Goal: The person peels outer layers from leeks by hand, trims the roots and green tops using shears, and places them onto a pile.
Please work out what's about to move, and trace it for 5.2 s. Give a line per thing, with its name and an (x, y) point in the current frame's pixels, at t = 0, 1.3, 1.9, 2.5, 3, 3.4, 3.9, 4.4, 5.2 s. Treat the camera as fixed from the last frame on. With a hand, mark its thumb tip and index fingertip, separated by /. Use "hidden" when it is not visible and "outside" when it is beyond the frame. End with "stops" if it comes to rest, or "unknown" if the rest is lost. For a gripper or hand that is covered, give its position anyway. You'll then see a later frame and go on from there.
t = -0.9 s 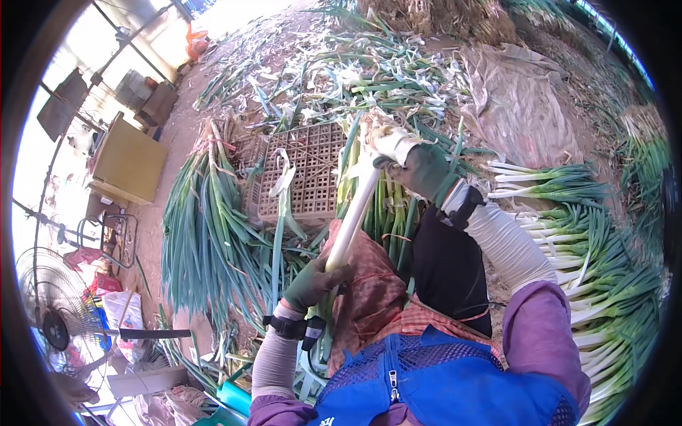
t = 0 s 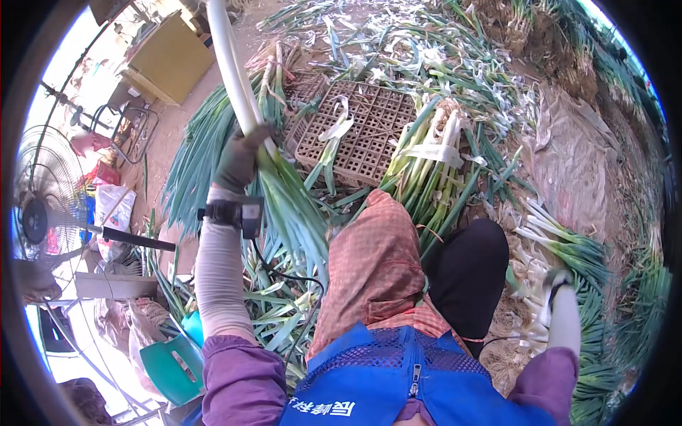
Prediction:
peeled white-stemmed leeks: (261, 149) hidden outside hidden hidden hidden hidden hidden hidden
bunch of leeks with roots and loose skins: (418, 181) (418, 181) (418, 181) (418, 181) (418, 181) (407, 158) (375, 152) (376, 146) (368, 124)
left hand: (266, 125)/(273, 124) (571, 278)/(588, 266) (528, 279)/(531, 274) (390, 167)/(385, 166) (409, 172)/(400, 170) (395, 160)/(398, 161) (359, 144)/(349, 136) (373, 141)/(366, 140) (392, 129)/(387, 121)

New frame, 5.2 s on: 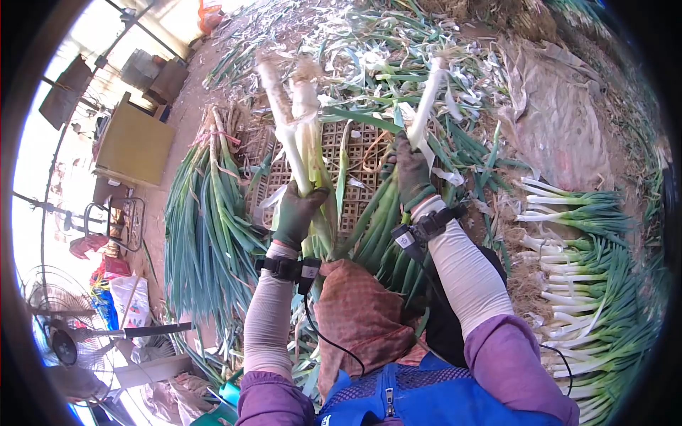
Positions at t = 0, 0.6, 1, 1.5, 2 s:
bunch of leeks with roots and loose skins: (311, 181) (332, 170) (253, 167) (277, 236) (267, 306)
stripped outer leek leaves: hidden hidden hidden (383, 299) (512, 166)
left hand: (326, 192)/(320, 182) (351, 214)/(341, 173) (268, 217)/(245, 177) (300, 346)/(288, 309) (282, 375)/(272, 364)
right hand: (391, 141)/(391, 145) (352, 134)/(328, 131) (357, 149)/(334, 76) (319, 268)/(307, 235) (580, 86)/(575, 93)

